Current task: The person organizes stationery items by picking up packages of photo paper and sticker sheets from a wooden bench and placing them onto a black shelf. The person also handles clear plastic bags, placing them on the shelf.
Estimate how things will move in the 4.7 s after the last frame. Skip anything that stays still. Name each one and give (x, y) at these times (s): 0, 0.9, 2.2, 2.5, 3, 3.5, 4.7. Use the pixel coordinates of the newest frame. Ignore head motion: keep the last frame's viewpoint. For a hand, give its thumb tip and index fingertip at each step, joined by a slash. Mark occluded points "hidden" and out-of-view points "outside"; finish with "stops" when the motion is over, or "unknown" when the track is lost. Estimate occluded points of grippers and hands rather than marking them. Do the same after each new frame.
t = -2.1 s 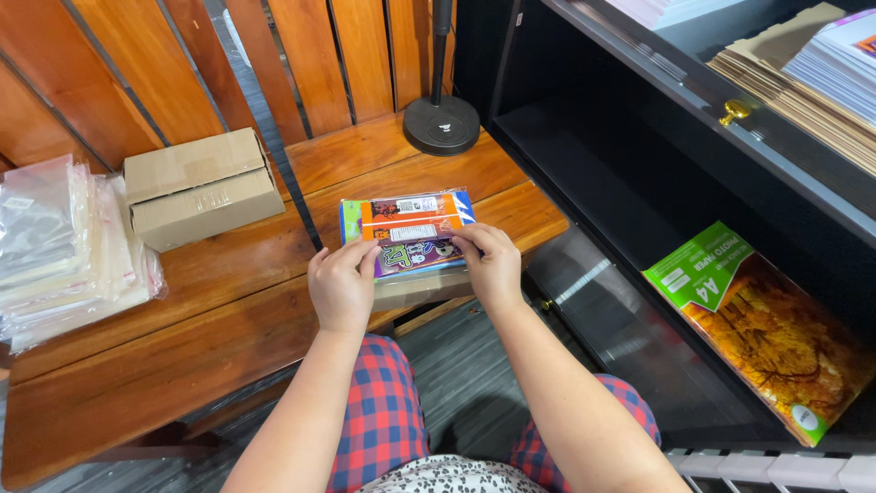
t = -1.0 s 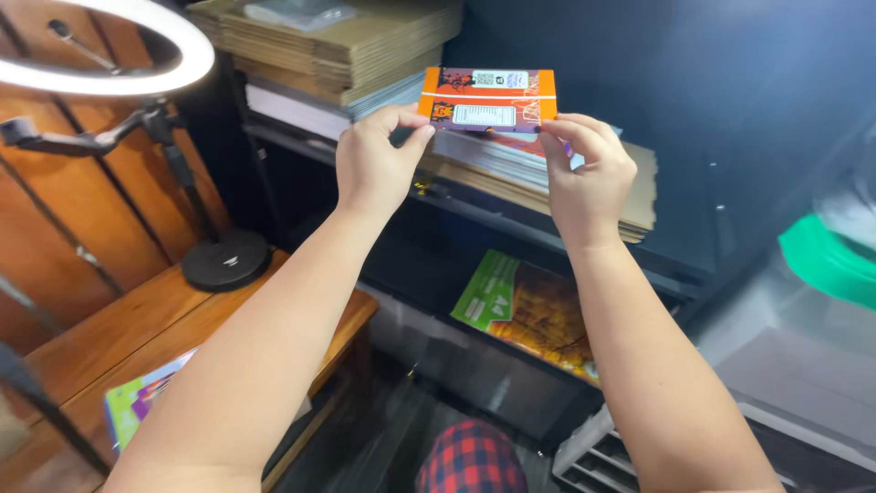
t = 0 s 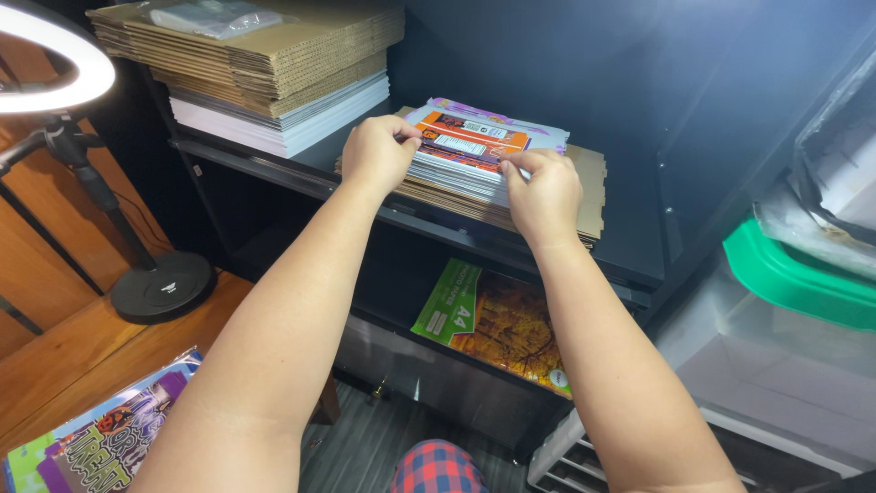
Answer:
purple Trick or Treat packet: (115, 438) (115, 438) (122, 436) (122, 438) (120, 435) (122, 430) (418, 123)
left hand: (413, 141)/(421, 135) (341, 225)/(333, 199) outside/(99, 480) outside/(103, 483) outside/(94, 483) (95, 491)/(87, 477) (366, 162)/(365, 147)
right hand: (509, 164)/(503, 159) (515, 165)/(519, 136) (208, 437)/(196, 411) (206, 432)/(199, 414) (205, 421)/(195, 416) (204, 416)/(194, 409) (478, 164)/(477, 152)

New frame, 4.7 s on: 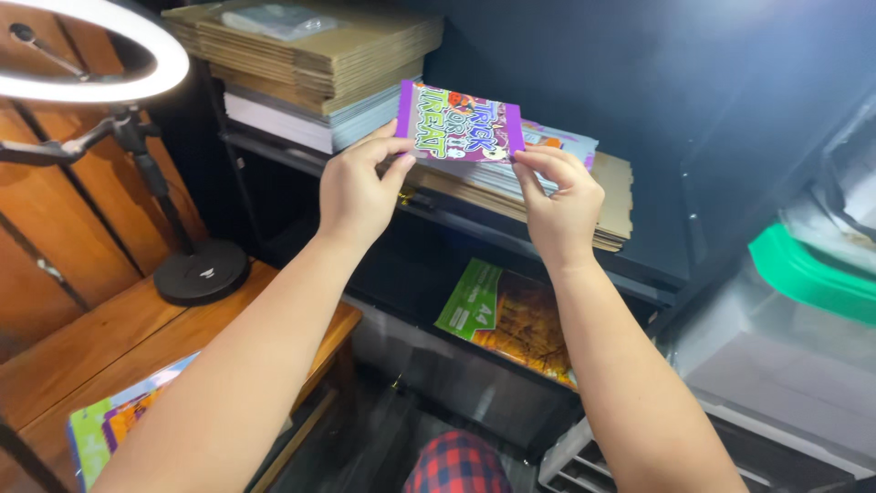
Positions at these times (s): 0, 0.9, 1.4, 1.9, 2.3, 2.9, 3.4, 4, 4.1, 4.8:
purple Trick or Treat packet: (460, 125) (509, 133) (509, 143) stops
orange haunted-house packet with purple ends: (133, 415) (133, 415) (133, 415) (133, 415) (133, 415) (133, 415) (163, 419) (153, 419) stops
left hand: (411, 159)/(412, 145) (459, 143)/(469, 135) (461, 147)/(468, 143) (444, 166)/(444, 125) (348, 290)/(347, 257) (151, 462)/(135, 442) (160, 480)/(141, 453) (154, 473)/(141, 450) stops
right hand: (515, 164)/(516, 153) (545, 165)/(540, 155) (541, 171)/(538, 165) (547, 171)/(545, 152) (421, 234)/(414, 227) (262, 393)/(251, 375) (247, 419)/(236, 389) (245, 412)/(239, 396) stops

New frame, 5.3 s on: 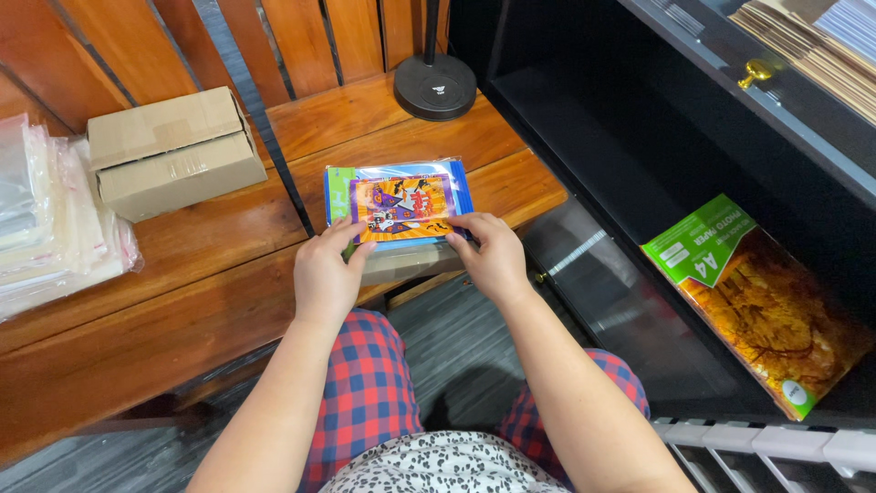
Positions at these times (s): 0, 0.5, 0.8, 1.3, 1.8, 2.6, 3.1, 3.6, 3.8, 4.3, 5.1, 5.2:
orange haunted-house packet with purple ends: (402, 208) (407, 209) (406, 208) (406, 207) (404, 201) (545, 120) outside outside outside outside outside outside
left hand: (373, 245)/(366, 228) (374, 246)/(365, 225) (375, 247)/(362, 220) (363, 243)/(366, 227) (360, 234)/(362, 219) (478, 161)/(476, 150) (790, 5)/outside outside outside outside (803, 100)/(820, 50) (740, 168)/(752, 131)
right hand: (450, 236)/(449, 221) (457, 232)/(455, 214) (455, 234)/(457, 211) (456, 234)/(455, 220) (457, 227)/(456, 216) (604, 167)/(617, 157) outside outside outside outside outside outside

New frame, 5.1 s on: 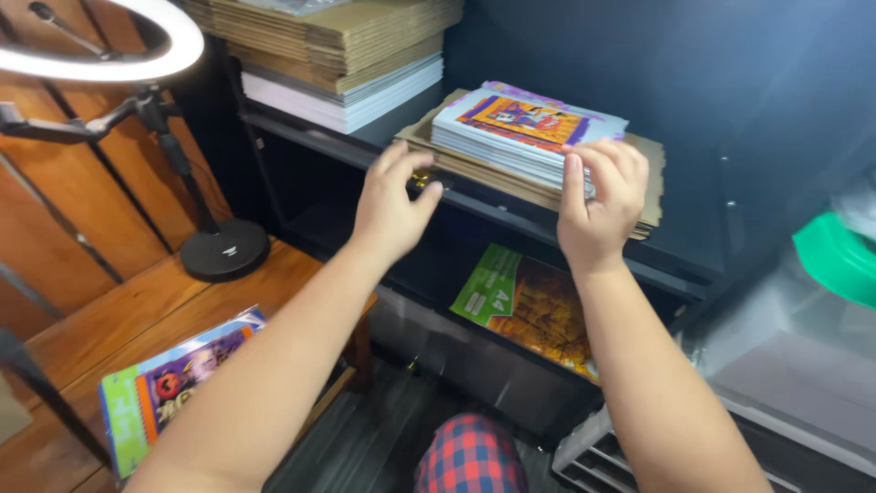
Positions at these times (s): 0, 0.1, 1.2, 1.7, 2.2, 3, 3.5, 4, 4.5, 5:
purple mummy packet with orange ends: (189, 379) (189, 379) (168, 383) (172, 383) (174, 382) (170, 374) (179, 389) (216, 276) (465, 97) (541, 89)
left hand: (439, 190)/(431, 160) (428, 242)/(423, 216) (175, 435)/(173, 409) (181, 435)/(182, 414) (172, 434)/(173, 420) (168, 422)/(160, 408) (169, 425)/(162, 413) (203, 324)/(195, 312) (414, 130)/(414, 117) (488, 101)/(489, 86)
right hand: (567, 156)/(560, 150) (517, 186)/(511, 181) (262, 388)/(256, 363) (265, 383)/(261, 368) (265, 376)/(260, 368) (261, 360)/(257, 353) (261, 364)/(254, 361) (309, 276)/(306, 272) (534, 127)/(530, 117) (588, 126)/(582, 113)

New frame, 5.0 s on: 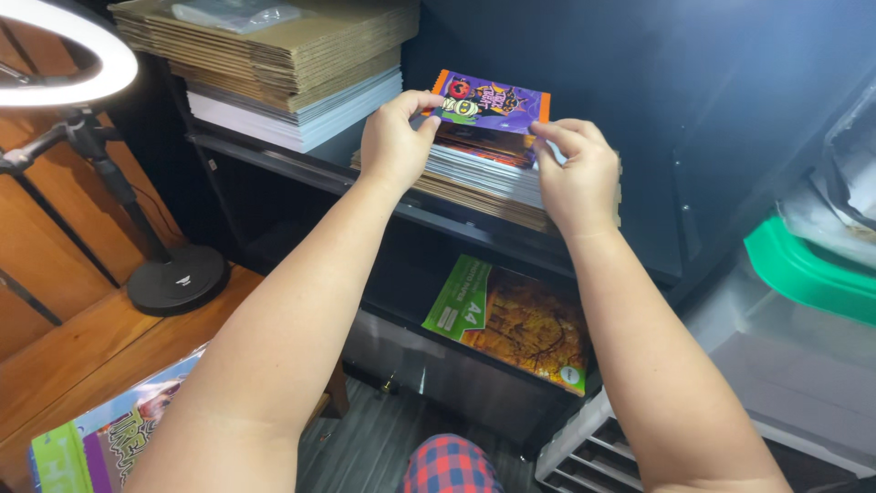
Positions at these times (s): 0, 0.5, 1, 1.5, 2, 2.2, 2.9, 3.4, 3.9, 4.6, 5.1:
purple mummy packet with orange ends: (489, 105) (487, 124) (488, 135) stops
purple Trick or Treat packet: (130, 431) (130, 431) (130, 431) (130, 431) (130, 431) (130, 431) (124, 438) (125, 440) (129, 439) (131, 425) (219, 265)
left hand: (439, 118)/(440, 103) (437, 134)/(445, 122) (441, 146)/(447, 139) (448, 193)/(445, 136) (360, 308)/(352, 265) (256, 373)/(247, 347) outside/(106, 467) outside/(123, 468) outside/(123, 470) (118, 473)/(112, 464) (184, 314)/(176, 304)
right hand: (538, 140)/(532, 127) (528, 157)/(522, 142) (526, 162)/(518, 157) (525, 166)/(519, 158) (487, 193)/(490, 180) (405, 241)/(401, 233) (215, 432)/(201, 402) (219, 434)/(211, 406) (221, 432)/(213, 409) (223, 403)/(215, 399) (307, 274)/(302, 266)

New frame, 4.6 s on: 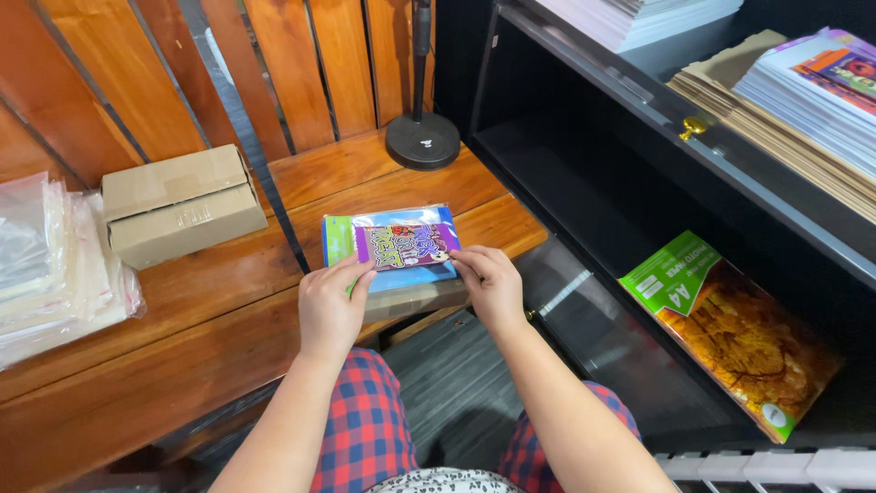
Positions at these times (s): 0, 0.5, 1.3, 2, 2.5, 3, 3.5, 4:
purple Trick or Treat packet: (407, 245) (554, 142) outside outside outside outside stops
left hand: (376, 274)/(374, 267) (488, 175)/(489, 164) (821, 57)/(841, 37) (835, 80)/(836, 47) (813, 109)/(808, 62) (530, 244)/(525, 210) (345, 289)/(332, 263) (338, 298)/(323, 275)
right hand: (455, 261)/(452, 255) (602, 182)/(607, 172) outside outside outside (744, 204)/(748, 194) (501, 269)/(500, 258) (463, 282)/(469, 259)

